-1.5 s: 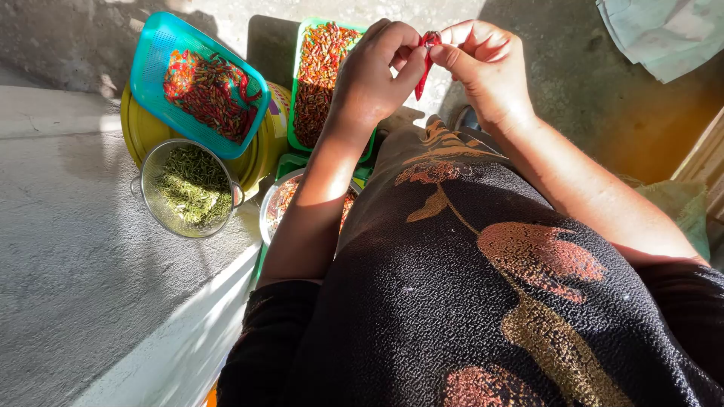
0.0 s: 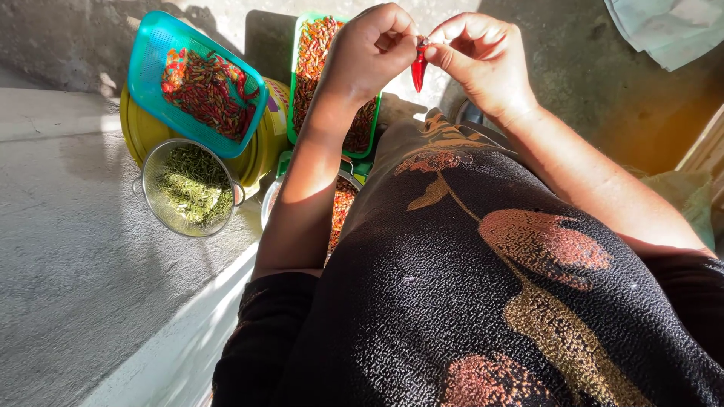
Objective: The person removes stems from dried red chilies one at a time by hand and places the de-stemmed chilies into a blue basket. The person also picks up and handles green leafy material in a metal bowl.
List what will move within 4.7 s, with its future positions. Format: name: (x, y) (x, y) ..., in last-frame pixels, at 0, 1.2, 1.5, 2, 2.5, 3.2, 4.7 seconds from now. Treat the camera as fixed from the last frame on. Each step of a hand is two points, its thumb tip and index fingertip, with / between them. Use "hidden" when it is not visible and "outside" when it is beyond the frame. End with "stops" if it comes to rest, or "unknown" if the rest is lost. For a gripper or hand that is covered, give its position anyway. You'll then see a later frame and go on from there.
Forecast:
large red chili: (420, 66) (426, 63) (428, 50) (426, 37) (419, 51) (438, 56) hidden
left hand: (410, 41)/(408, 44) (423, 52)/(418, 46) (419, 37)/(423, 22) (416, 78)/(421, 56) (415, 55)/(408, 55) (424, 49)/(423, 49) (446, 6)/(428, 11)
right hand: (423, 49)/(432, 49) (433, 53)/(437, 47) (431, 62)/(429, 59) (431, 46)/(432, 53) (432, 48)/(441, 60) (438, 40)/(443, 50) (453, 4)/(481, 38)

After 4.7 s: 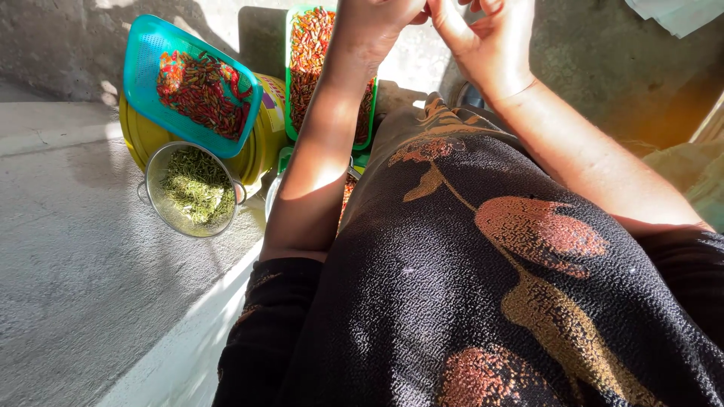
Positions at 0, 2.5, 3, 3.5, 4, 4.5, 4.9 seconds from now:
large red chili: hidden hidden hidden (423, 13) (292, 106) (232, 281) (222, 315)
left hand: outside (414, 3)/(387, 24) unknown
right hand: outside/(466, 21) (426, 11)/(439, 1) unknown

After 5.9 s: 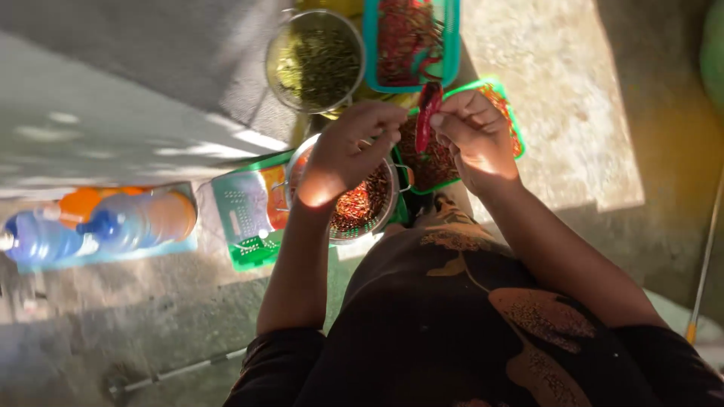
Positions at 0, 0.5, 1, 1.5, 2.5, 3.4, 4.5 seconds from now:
large red chili: (427, 116) (567, 94) (599, 119) (587, 132) (576, 147) (576, 155) (606, 184)
left hand: (395, 135)/(406, 121) (547, 101)/(540, 100) (583, 126)/(578, 128) (564, 142)/(561, 139) (569, 148)/(554, 138) (566, 155)/(553, 145) (601, 179)/(590, 175)
right hand: (434, 118)/(445, 118) (574, 98)/(585, 98) (583, 131)/(600, 126) (581, 146)/(591, 142) (572, 163)/(580, 153) (585, 156)/(576, 159) (626, 180)/(615, 185)

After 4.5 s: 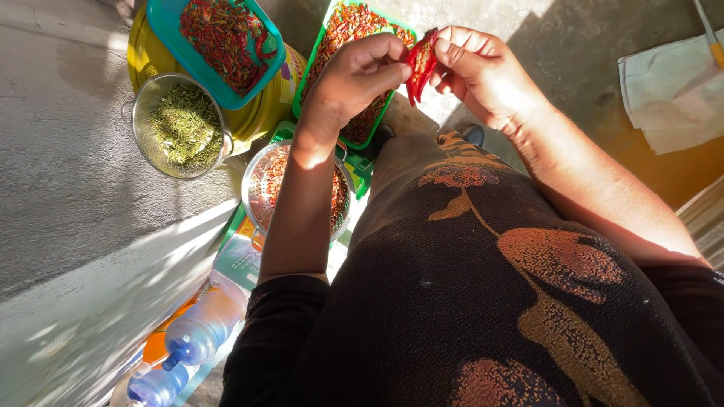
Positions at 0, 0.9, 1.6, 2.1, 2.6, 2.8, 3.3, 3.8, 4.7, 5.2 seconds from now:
large red chili: (421, 66) (280, 77) hidden hidden hidden hidden hidden hidden hidden hidden
large red chili: hidden hidden hidden hidden hidden hidden (263, 23) (214, 16) (378, 64) (392, 55)
left hand: (410, 67)/(394, 75) (269, 79)/(274, 79) (261, 49)/(259, 44) unknown
right hand: (437, 45)/(434, 56) (440, 77)/(434, 82) (435, 135)/(428, 136) (418, 126)/(413, 127) (409, 127)/(405, 128) (405, 126)/(401, 126) (382, 85)/(379, 85) (405, 89)/(398, 86) (366, 137)/(346, 127) unknown

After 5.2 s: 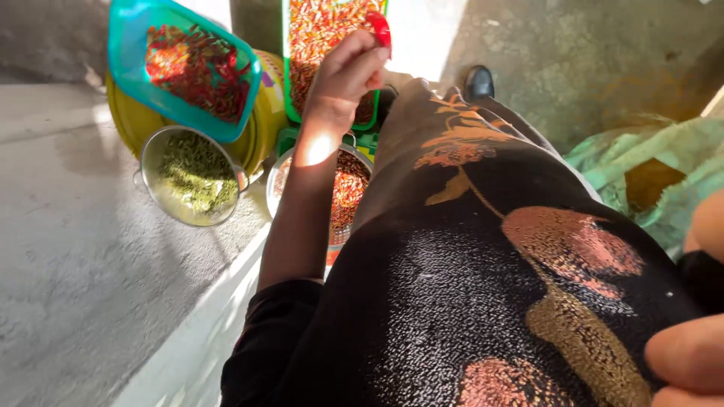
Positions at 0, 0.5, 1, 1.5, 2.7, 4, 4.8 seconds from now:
large red chili: (379, 31) (366, 27) (423, 50) (428, 56) (425, 51) (422, 23) (421, 19)
left hand: (384, 53)/(375, 66) (376, 54)/(368, 67) (421, 68)/(415, 72) (401, 47)/(404, 43) (411, 23)/(413, 26) outside/(374, 16) (407, 32)/(407, 30)

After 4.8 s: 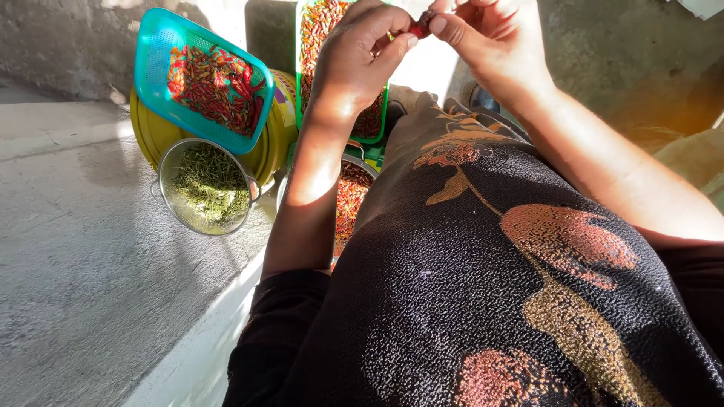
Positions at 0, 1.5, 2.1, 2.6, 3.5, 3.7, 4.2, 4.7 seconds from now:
large red chili: (422, 26) (435, 19) (431, 19) (434, 20) (432, 22) (429, 27) (429, 24) (425, 22)
left hand: (409, 38)/(409, 37) (421, 19)/(416, 33) (411, 22)/(409, 36) (418, 21)/(412, 34) (415, 26)/(412, 33) (418, 20)/(409, 37) (416, 17)/(413, 29) (411, 10)/(410, 25)
right hand: (430, 22)/(438, 16) (445, 12)/(452, 4) (431, 28)/(440, 4) (432, 28)/(447, 22) (431, 29)/(444, 17) (433, 25)/(441, 13) (446, 11)/(463, 22) (429, 24)/(431, 19)

